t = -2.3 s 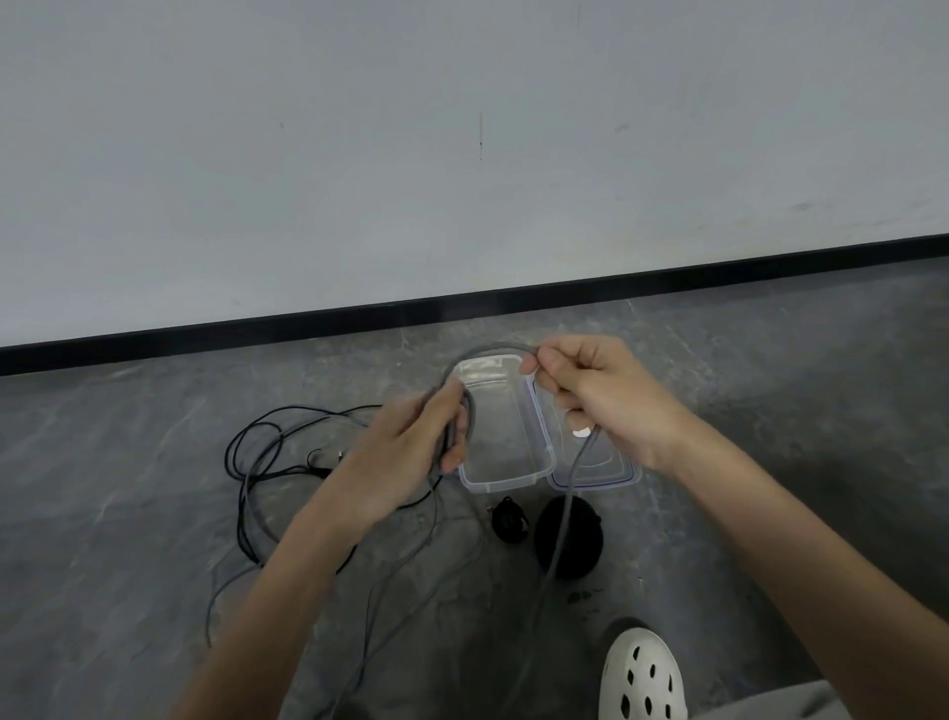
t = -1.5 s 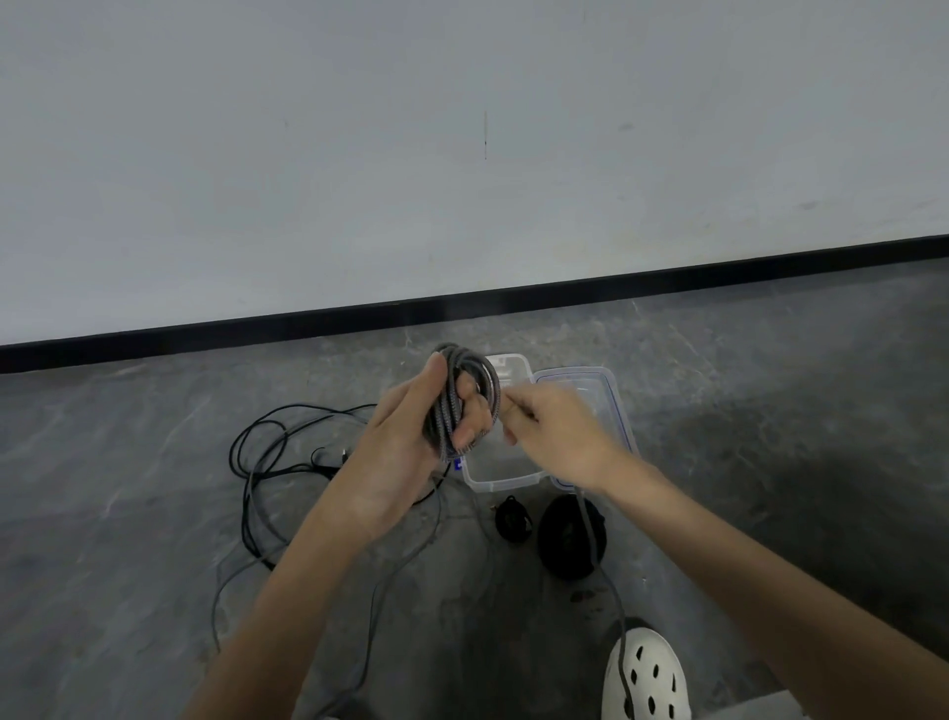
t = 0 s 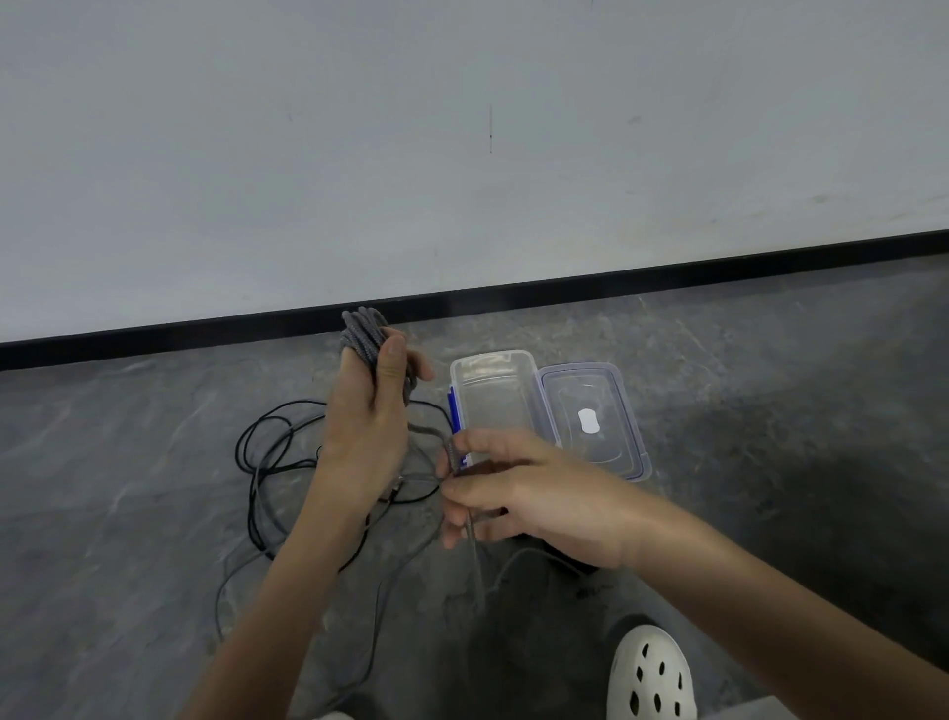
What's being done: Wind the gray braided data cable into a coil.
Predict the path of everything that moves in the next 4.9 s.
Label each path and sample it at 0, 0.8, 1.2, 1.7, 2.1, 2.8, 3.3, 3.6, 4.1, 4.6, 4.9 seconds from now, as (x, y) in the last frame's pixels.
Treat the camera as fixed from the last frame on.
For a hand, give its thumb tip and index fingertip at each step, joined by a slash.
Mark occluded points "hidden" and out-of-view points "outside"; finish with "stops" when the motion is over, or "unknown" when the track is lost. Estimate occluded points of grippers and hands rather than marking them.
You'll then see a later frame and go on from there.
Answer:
gray braided data cable: (374, 344) (478, 411) (505, 445) (503, 410) (483, 391) (427, 380) (394, 364) (378, 354) (390, 354) (468, 414) (498, 433)
left hand: (399, 340)/(417, 357) (507, 397)/(511, 461) (528, 422)/(537, 464) (506, 408)/(514, 444) (485, 380)/(498, 414) (413, 338)/(440, 355) (385, 332)/(413, 339) (391, 334)/(423, 357) (426, 365)/(429, 390) (500, 406)/(495, 471) (526, 439)/(502, 493)
right hand: (436, 486)/(432, 484) (499, 369)/(505, 400) (505, 367)/(494, 371) (509, 360)/(475, 369) (504, 377)/(488, 398) (465, 439)/(453, 456) (457, 447)/(461, 473) (452, 463)/(451, 480) (468, 433)/(449, 459) (511, 386)/(504, 421) (505, 371)/(496, 372)

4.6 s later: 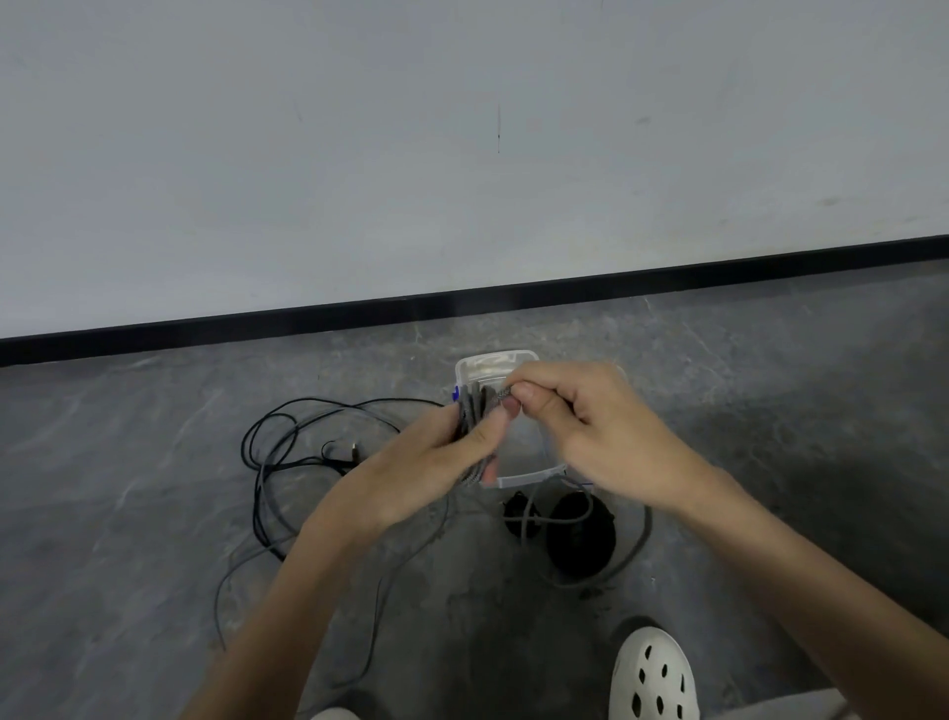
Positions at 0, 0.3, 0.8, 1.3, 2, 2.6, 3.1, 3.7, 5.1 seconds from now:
gray braided data cable: (476, 413) (506, 432) (502, 401) (456, 375) (398, 355) (463, 391) (525, 529) (464, 403) (389, 346)
left hand: (509, 405)/(502, 471) (533, 439)/(509, 492) (519, 399)/(508, 457) (445, 344)/(475, 376) (414, 329)/(455, 360) (508, 394)/(477, 438) (565, 476)/(535, 549) (510, 414)/(475, 447) (410, 328)/(444, 357)
right hand: (519, 386)/(512, 420) (514, 371)/(504, 372) (516, 374)/(486, 377) (491, 408)/(497, 437) (449, 458)/(490, 482) (512, 476)/(515, 478) (593, 408)/(543, 401) (532, 392)/(522, 401) (476, 450)/(490, 473)

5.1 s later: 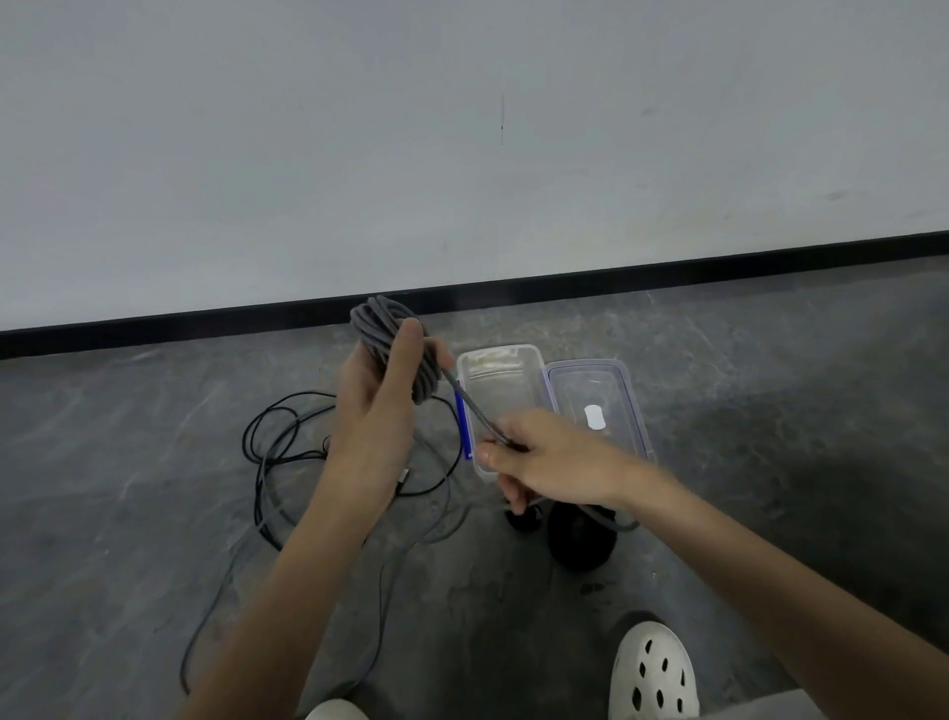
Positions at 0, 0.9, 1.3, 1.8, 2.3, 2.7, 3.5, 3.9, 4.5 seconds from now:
gray braided data cable: (391, 338) (406, 359) (461, 401) (503, 448) (437, 393) (404, 366) (471, 386) (505, 406) (496, 398)
left hand: (413, 320)/(447, 349) (445, 354)/(461, 375) (491, 417)/(468, 441) (554, 471)/(532, 488) (493, 397)/(441, 426) (443, 351)/(427, 410) (503, 378)/(485, 449) (529, 423)/(505, 460) (510, 402)/(500, 442)
right hand: (478, 443)/(493, 466) (488, 480)/(483, 486) (516, 467)/(515, 483) (525, 467)/(519, 439) (540, 395)/(547, 360) (628, 407)/(568, 342) (535, 343)/(526, 327) (550, 347)/(534, 344) (539, 374)/(527, 386)

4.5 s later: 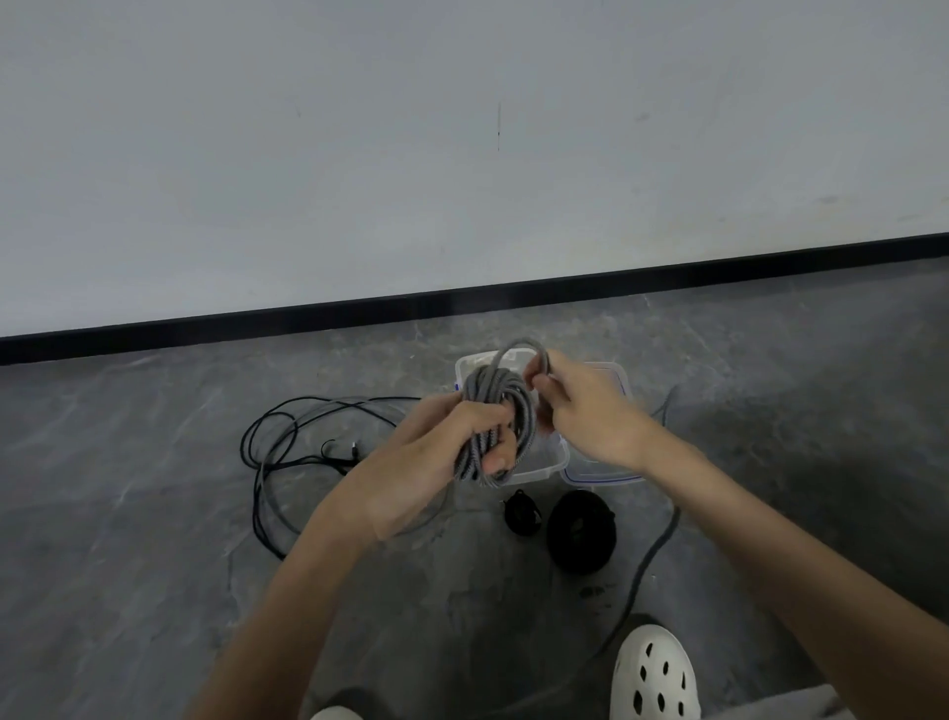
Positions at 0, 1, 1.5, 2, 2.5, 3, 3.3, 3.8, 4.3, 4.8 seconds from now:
gray braided data cable: (495, 401) (387, 355) (445, 388) (502, 461) (488, 415) (488, 405) (488, 396) (458, 382) (472, 382) (479, 381)
left hand: (509, 405)/(499, 445) (417, 336)/(449, 362) (496, 389)/(473, 427) (515, 392)/(532, 458) (526, 406)/(512, 470) (515, 410)/(496, 459) (509, 390)/(492, 452) (470, 362)/(466, 424) (487, 367)/(479, 435) (504, 371)/(489, 440)
right hand: (537, 378)/(526, 389) (515, 491)/(493, 499) (535, 432)/(482, 425) (544, 407)/(514, 398) (542, 390)/(525, 383) (580, 356)/(534, 342) (532, 401)/(526, 358) (524, 355)/(502, 378) (530, 338)/(496, 372) (541, 349)/(509, 391)

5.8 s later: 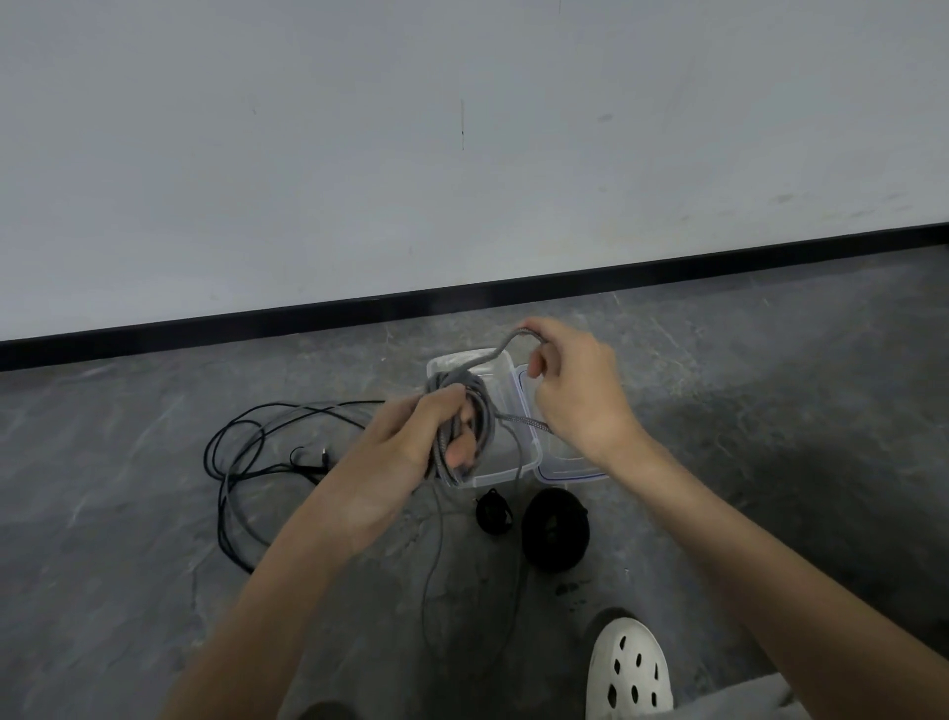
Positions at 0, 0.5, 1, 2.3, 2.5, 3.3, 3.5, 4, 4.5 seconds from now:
gray braided data cable: (461, 416) (438, 396) (388, 387) (352, 377) (351, 376) (378, 359) (404, 377) (456, 436) (496, 451)
left hand: (467, 391)/(458, 451) (423, 352)/(447, 389) (367, 334)/(388, 358) (323, 325)/(349, 342) (313, 321)/(343, 337) (431, 367)/(430, 383) (451, 388)/(424, 414) (509, 447)/(476, 484) (525, 463)/(490, 514)
right hand: (564, 362)/(515, 328) (510, 395)/(496, 381) (456, 446)/(484, 465) (482, 427)/(466, 456) (481, 444)/(474, 466) (441, 456)/(432, 484) (468, 430)/(455, 468) (466, 395)/(486, 404) (493, 363)/(532, 397)

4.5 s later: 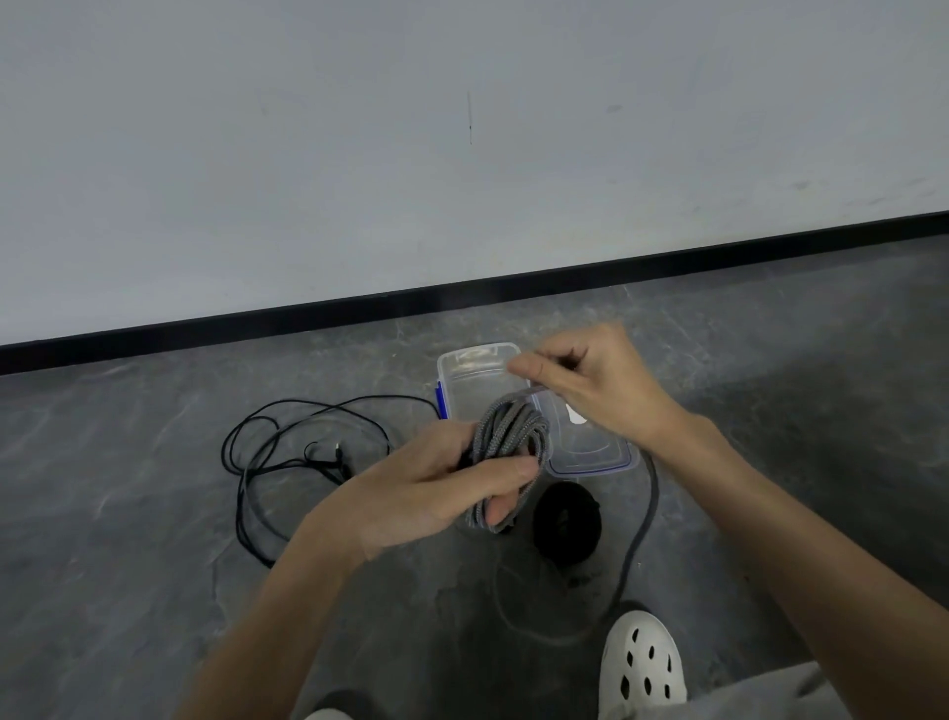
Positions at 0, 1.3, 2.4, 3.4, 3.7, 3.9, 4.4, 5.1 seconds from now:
gray braided data cable: (507, 442) (376, 352) (335, 353) (354, 345) (431, 393) (460, 427) (488, 432) (431, 370)
left hand: (536, 453)/(502, 504) (335, 308)/(373, 335) (264, 313)/(311, 328) (399, 333)/(407, 377) (440, 354)/(458, 433) (451, 359)/(480, 454) (488, 389)/(487, 457) (398, 321)/(420, 368)
right hand: (504, 355)/(542, 389) (475, 383)/(449, 366) (441, 454)/(423, 458) (423, 459)/(405, 477) (467, 415)/(449, 451) (475, 382)/(467, 406) (503, 355)/(499, 351) (495, 364)/(455, 344)

